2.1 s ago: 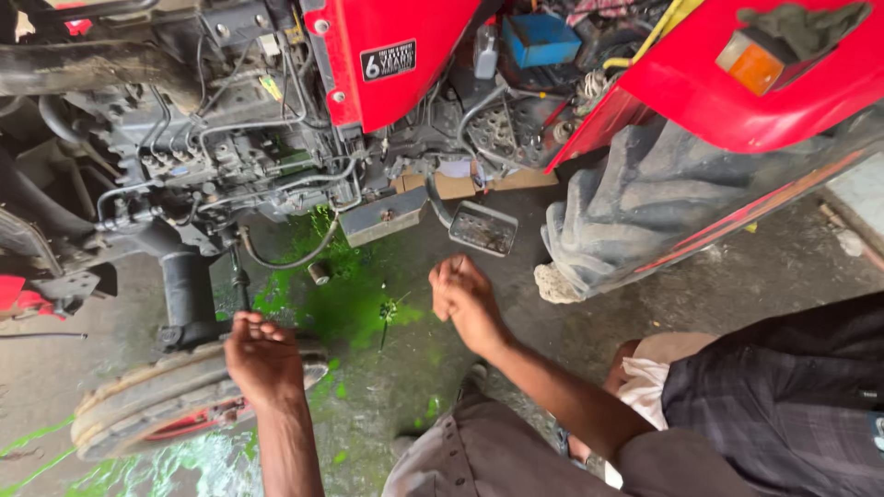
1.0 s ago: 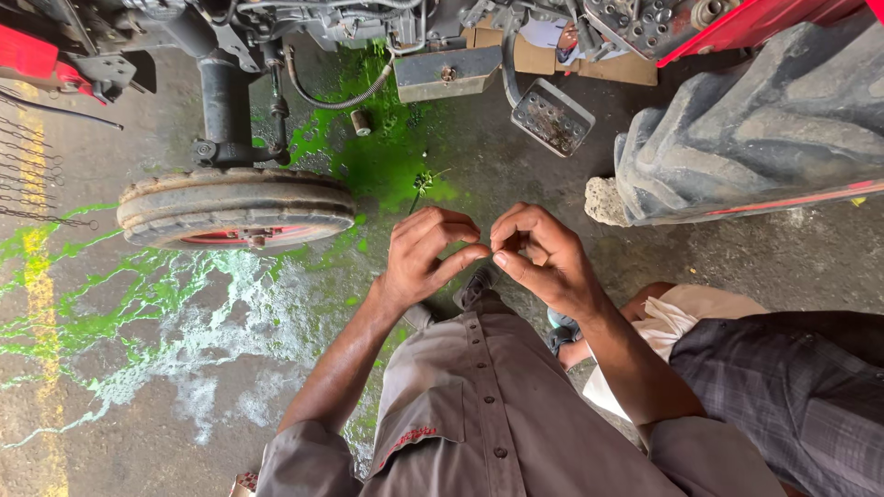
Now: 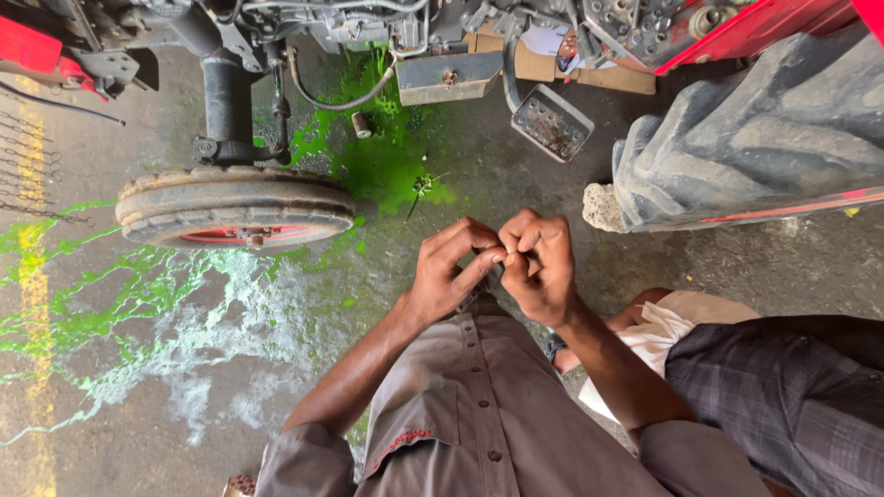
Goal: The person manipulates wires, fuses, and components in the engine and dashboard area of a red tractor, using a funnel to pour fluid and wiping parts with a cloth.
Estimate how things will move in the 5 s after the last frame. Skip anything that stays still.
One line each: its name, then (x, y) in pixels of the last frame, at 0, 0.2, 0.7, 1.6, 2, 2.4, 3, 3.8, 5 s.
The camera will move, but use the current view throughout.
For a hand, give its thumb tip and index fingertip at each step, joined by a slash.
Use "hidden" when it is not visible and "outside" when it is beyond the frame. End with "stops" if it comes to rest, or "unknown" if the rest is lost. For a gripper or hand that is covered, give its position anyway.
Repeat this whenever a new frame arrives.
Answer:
left hand: (502, 257)/(495, 248) (498, 252)/(490, 246) (497, 240)/(489, 226) (388, 61)/outside outside (357, 141)/(361, 130) (311, 114)/(269, 78) (201, 168)/(158, 156) (467, 251)/(467, 238)
right hand: (511, 255)/(526, 241) (506, 254)/(527, 239) (506, 233)/(512, 217) (517, 230)/(515, 226) (508, 234)/(504, 229) (501, 236)/(496, 230) (503, 245)/(498, 239) (480, 256)/(476, 253) (474, 248)/(474, 241)

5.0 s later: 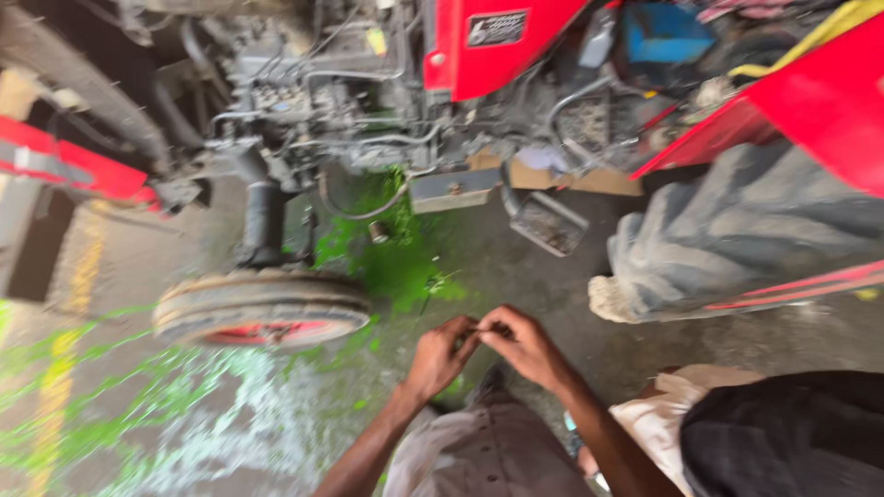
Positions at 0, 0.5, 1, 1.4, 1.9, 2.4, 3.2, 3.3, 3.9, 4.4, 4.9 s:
left hand: (479, 339)/(478, 327) (505, 333)/(499, 322) (511, 326)/(504, 312) (516, 339)/(506, 302) (486, 331)/(505, 292) (491, 324)/(513, 300) (494, 322)/(515, 294) (497, 321)/(517, 294) (497, 331)/(510, 285) (498, 332)/(505, 282) (509, 337)/(513, 286)
right hand: (484, 335)/(484, 329) (511, 335)/(511, 326) (521, 329)/(524, 323) (531, 332)/(536, 319) (501, 332)/(497, 325) (497, 323)/(500, 317) (502, 323)/(503, 317) (504, 320)/(507, 317) (515, 326)/(515, 325) (512, 334)/(510, 329) (512, 334)/(519, 330)

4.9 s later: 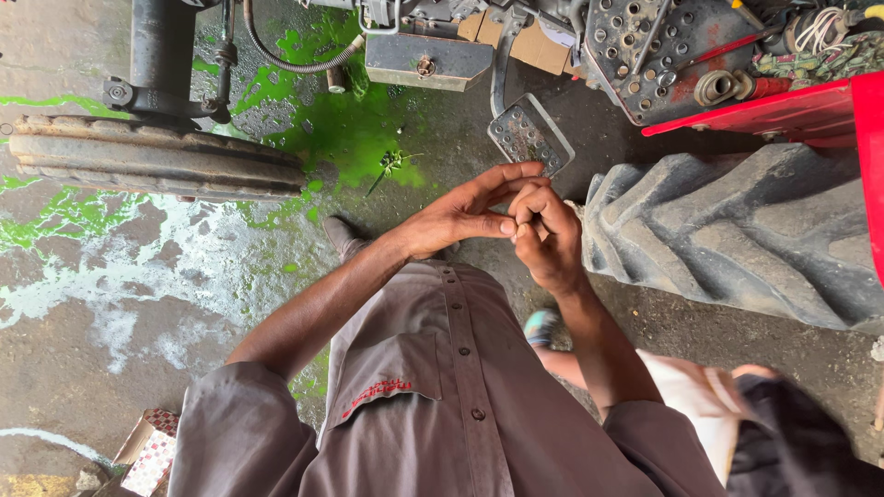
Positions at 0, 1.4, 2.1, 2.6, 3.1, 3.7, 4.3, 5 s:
left hand: (513, 230)/(534, 165) (515, 221)/(538, 154) (514, 218)/(539, 168) (516, 219)/(535, 159) (513, 224)/(512, 133) (505, 218)/(514, 155) (495, 229)/(497, 184) (497, 226)/(519, 190)
right hand: (515, 226)/(523, 224) (522, 212)/(526, 214) (517, 213)/(527, 208) (538, 210)/(535, 211) (526, 218)/(530, 199) (514, 221)/(525, 202) (513, 227)/(517, 213) (501, 223)/(501, 215)

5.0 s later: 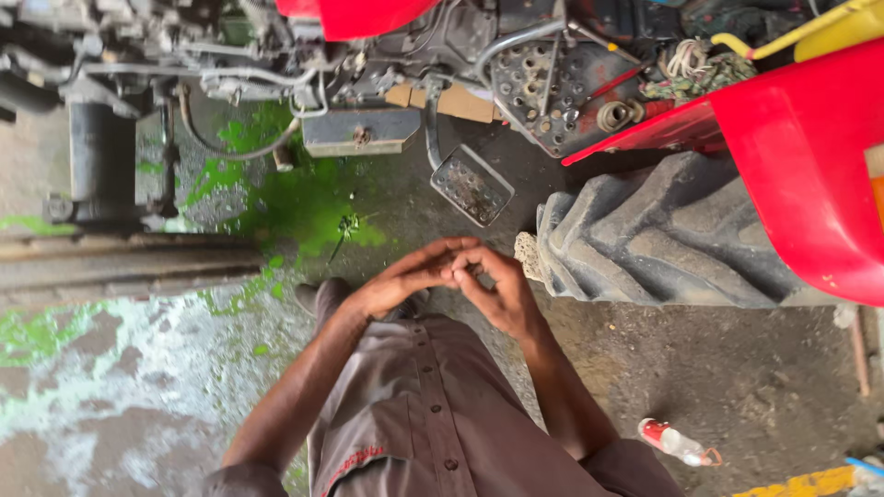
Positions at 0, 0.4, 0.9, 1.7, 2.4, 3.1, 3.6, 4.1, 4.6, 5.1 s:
small metal bolt: hidden hidden hidden hidden (600, 101) (639, 85) (578, 61) (568, 52) (574, 44) (573, 42)
left hand: (454, 277)/(472, 239) (487, 264)/(520, 229) (522, 105)/(527, 105) (539, 115)/(541, 119) (608, 91)/(603, 92) (602, 80)/(616, 72) (555, 86)/(542, 46) (557, 80)/(549, 42) stops
right hand: (458, 273)/(457, 265) (476, 269)/(479, 265) (533, 215)/(537, 213) (580, 151)/(588, 134) (605, 112)/(595, 102) (653, 90)/(635, 76) (575, 65)/(578, 53) (564, 58)/(568, 45) (570, 53)/(578, 35) (568, 51)/(576, 33)

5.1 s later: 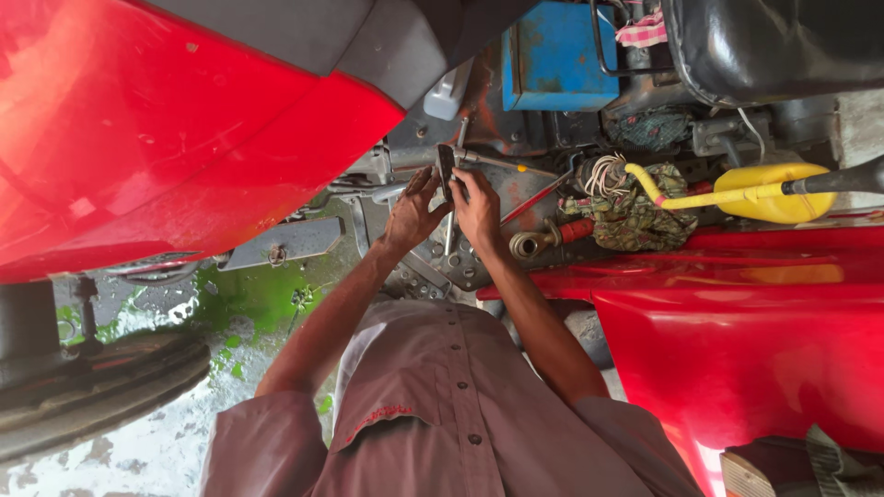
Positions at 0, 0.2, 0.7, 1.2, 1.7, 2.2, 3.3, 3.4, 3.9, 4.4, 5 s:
small metal bolt: (453, 178) (454, 178) (454, 180) (461, 169) (490, 197) (490, 192) (452, 193) (448, 199) (495, 201) (516, 224) (508, 235)
left hand: (452, 205)/(437, 167) (452, 205)/(437, 167) (448, 205)/(437, 167) (452, 208)/(438, 169) (453, 208)/(439, 169) (452, 209)/(437, 169) (449, 212)/(435, 175) (445, 213)/(434, 176) (432, 215)/(432, 180) (500, 233)/(511, 211) (506, 248)/(514, 227)
right hand: (450, 186)/(454, 170) (452, 186)/(456, 170) (452, 185)/(454, 169) (462, 177)/(465, 163) (499, 204)/(491, 187) (499, 200)/(495, 189) (448, 196)/(452, 185) (449, 206)/(450, 193) (506, 209)/(498, 188) (522, 231)/(518, 208) (526, 240)/(507, 231)

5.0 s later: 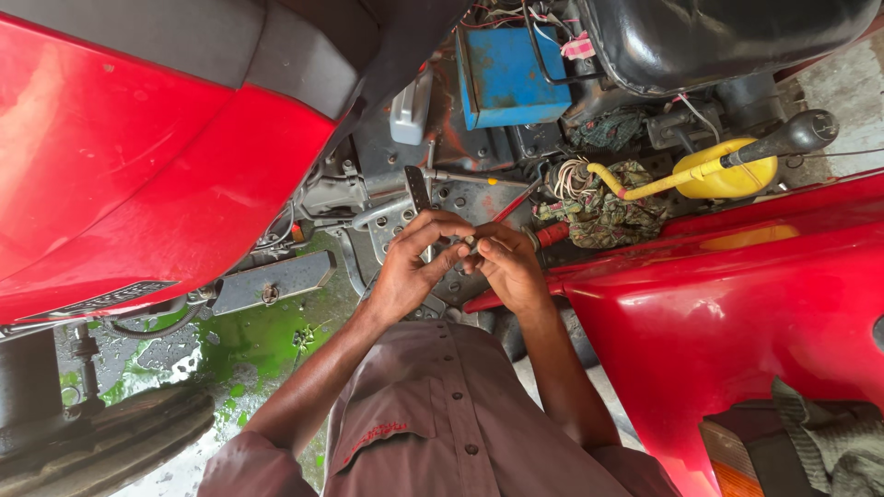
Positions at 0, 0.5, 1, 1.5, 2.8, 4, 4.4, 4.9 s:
small metal bolt: (470, 240) (474, 241) (447, 243) (408, 220) (463, 245) hidden (437, 219) (450, 223)
left hand: (466, 251)/(470, 231) (468, 252)/(468, 236) (444, 253)/(451, 237) (401, 224)/(408, 214) (463, 260)/(467, 240) (452, 256)/(457, 230) (430, 224)/(427, 212) (444, 233)/(452, 209)
right hand: (489, 242)/(472, 237) (490, 243)/(478, 234) (466, 242)/(453, 254) (462, 244)/(470, 236) (477, 249)/(468, 240) (468, 239)/(457, 234) (485, 209)/(473, 216) (468, 231)/(467, 216)

